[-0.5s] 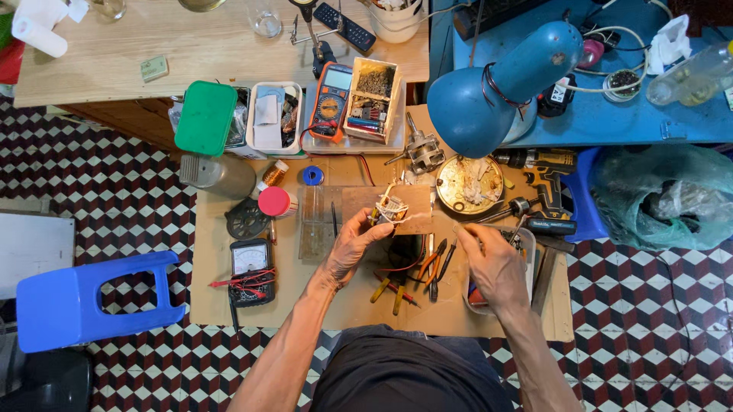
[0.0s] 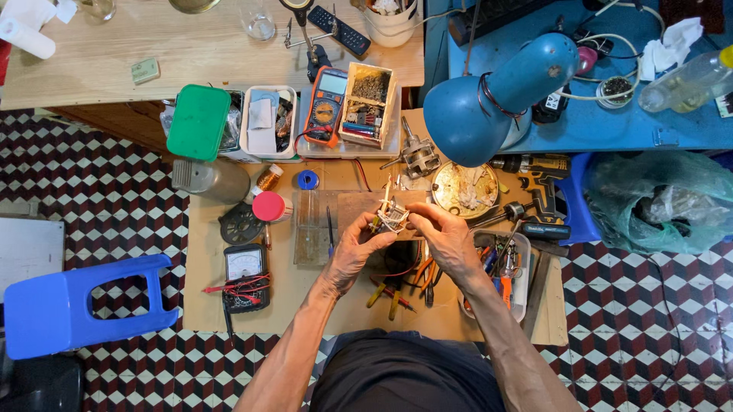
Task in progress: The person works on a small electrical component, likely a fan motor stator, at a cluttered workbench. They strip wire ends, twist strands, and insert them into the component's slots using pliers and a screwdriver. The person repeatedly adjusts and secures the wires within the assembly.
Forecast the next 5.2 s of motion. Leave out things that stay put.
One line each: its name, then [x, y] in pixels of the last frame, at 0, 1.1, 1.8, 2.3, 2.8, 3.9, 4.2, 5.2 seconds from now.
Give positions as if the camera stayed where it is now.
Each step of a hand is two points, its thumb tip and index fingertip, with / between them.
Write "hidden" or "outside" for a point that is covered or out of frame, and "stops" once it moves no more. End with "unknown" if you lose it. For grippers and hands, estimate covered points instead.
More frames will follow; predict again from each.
small motor stator with wire leads: [391, 217] [386, 211] [387, 214] [389, 212] [391, 218] [395, 220] [396, 221] [400, 236]
thin white binding string: [402, 220] [400, 234] [430, 248] [404, 222] [407, 228] [411, 232] [416, 235] hidden
left hand: [390, 236]/[389, 224] [400, 228]/[389, 214] [399, 230]/[386, 213] [400, 233]/[389, 217] [400, 234]/[389, 216] [407, 236]/[398, 221] [409, 236]/[400, 222] [413, 252]/[405, 239]
right hand: [413, 216]/[408, 207] [411, 261]/[402, 256] [457, 278]/[453, 271] [413, 223]/[415, 212] [413, 234]/[407, 234] [415, 242]/[411, 243] [422, 240]/[420, 242] [419, 250]/[418, 244]

